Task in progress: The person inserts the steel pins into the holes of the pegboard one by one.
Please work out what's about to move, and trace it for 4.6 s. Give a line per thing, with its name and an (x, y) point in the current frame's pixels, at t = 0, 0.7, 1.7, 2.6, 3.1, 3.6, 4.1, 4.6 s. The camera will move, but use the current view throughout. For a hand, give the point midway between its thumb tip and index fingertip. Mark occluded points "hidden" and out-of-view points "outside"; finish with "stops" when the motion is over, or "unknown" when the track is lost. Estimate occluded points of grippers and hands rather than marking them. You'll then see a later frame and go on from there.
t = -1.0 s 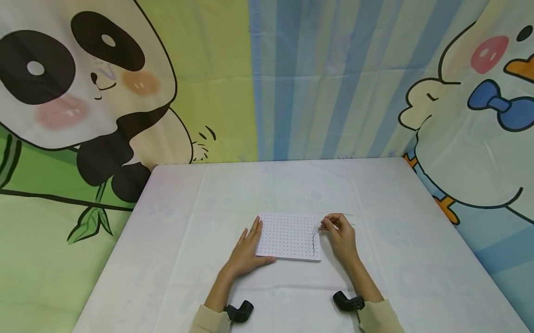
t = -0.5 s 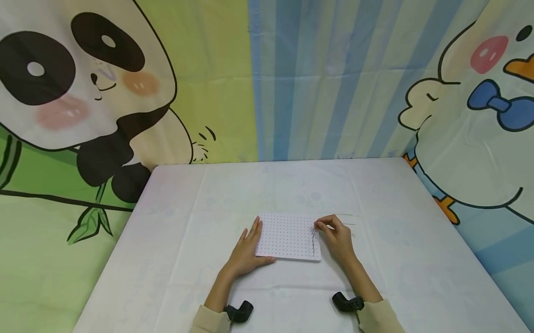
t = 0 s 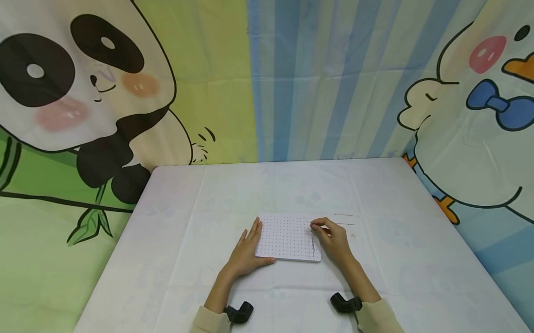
thin steel pin: (345, 224) (345, 224) (345, 224) (344, 223) (343, 223) (337, 221) (316, 224) (313, 226)
right hand: (311, 227) (311, 229) (339, 217) (338, 223) (337, 223) (335, 218) (319, 216) (314, 219)

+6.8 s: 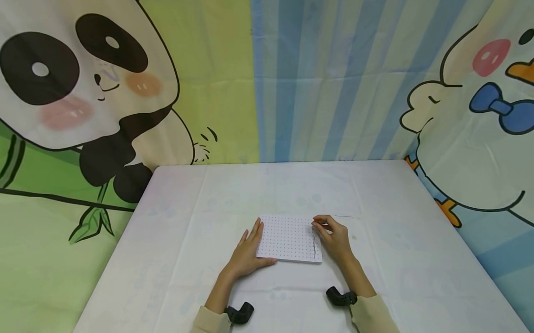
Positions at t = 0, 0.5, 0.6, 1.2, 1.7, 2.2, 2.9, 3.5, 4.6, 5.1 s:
thin steel pin: (345, 216) (345, 216) (345, 216) (345, 216) (344, 216) (344, 216) (332, 215) (315, 220) stops
right hand: (313, 223) (319, 219) (324, 215) (338, 211) (337, 216) (338, 217) (331, 209) (316, 216) (313, 220) (313, 220)

